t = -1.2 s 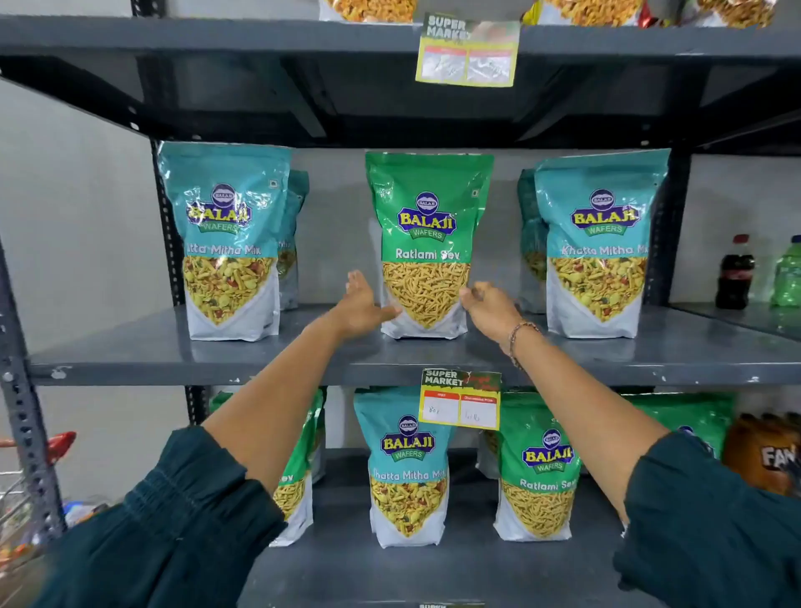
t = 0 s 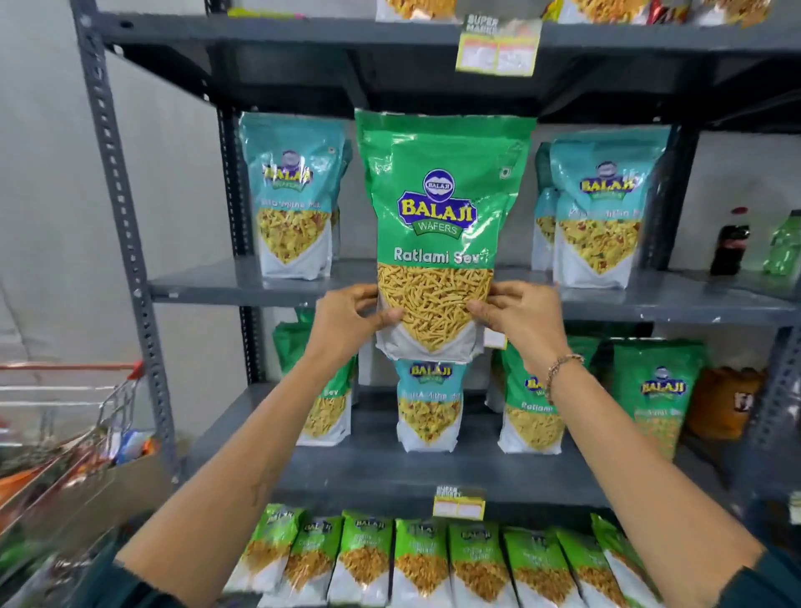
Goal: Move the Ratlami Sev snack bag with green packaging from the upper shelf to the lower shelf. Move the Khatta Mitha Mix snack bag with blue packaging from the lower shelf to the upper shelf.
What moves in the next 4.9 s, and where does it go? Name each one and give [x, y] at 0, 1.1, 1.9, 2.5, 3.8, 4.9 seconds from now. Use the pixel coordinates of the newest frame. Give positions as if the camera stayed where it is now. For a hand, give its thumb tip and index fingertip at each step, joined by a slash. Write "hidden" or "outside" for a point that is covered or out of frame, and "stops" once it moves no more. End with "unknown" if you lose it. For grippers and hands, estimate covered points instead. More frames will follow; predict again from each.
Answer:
green Ratlami Sev snack bag: [438, 236] [362, 400] stops
blue Khatta Mitha Mix snack bag: [429, 395] [429, 395] [429, 395] [429, 380] [490, 427] [454, 193]
left hand: [403, 313]/[391, 291] [340, 457]/[323, 444] [359, 433]/[349, 429] [410, 436]/[394, 418] [461, 491]/[446, 466] [427, 255]/[410, 251]
right hand: [465, 305]/[477, 290] [384, 449]/[393, 437] [417, 435]/[418, 432] [438, 430]/[459, 416] [499, 509]/[510, 471] [469, 257]/[473, 245]

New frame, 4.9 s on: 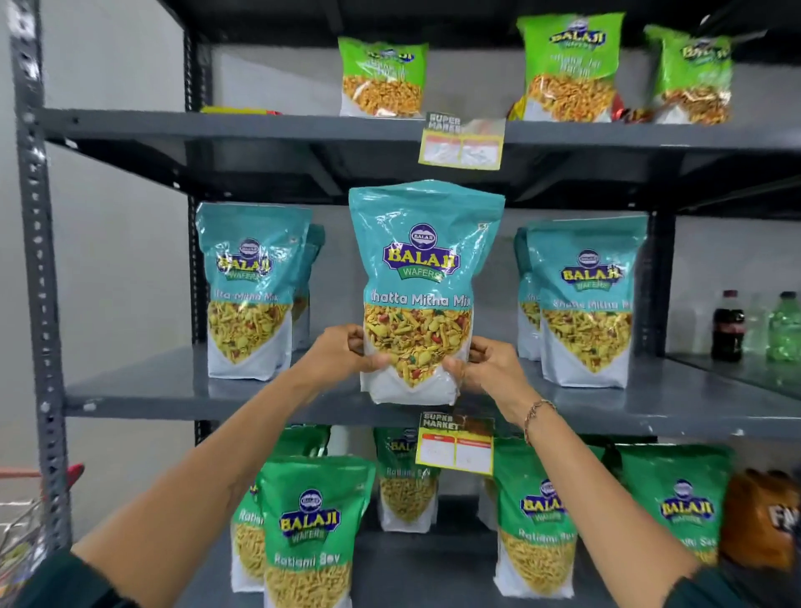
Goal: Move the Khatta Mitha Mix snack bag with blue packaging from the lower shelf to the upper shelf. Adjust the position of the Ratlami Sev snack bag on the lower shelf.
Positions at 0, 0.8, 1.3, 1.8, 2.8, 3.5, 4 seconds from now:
green Ratlami Sev snack bag: [310, 542] [310, 542] [310, 542] [310, 542] [310, 530] [411, 501] [414, 505]
left hand: [391, 361]/[371, 357] [411, 350]/[406, 339] [415, 347]/[401, 349] [366, 388]/[379, 398] outside/[265, 577] [396, 578]/[371, 553] [396, 576]/[372, 551]
right hand: [441, 363]/[445, 349] [448, 352]/[449, 339] [446, 353]/[449, 343] [418, 403]/[414, 397] outside/[345, 580] [434, 575]/[437, 553] [432, 577]/[431, 554]

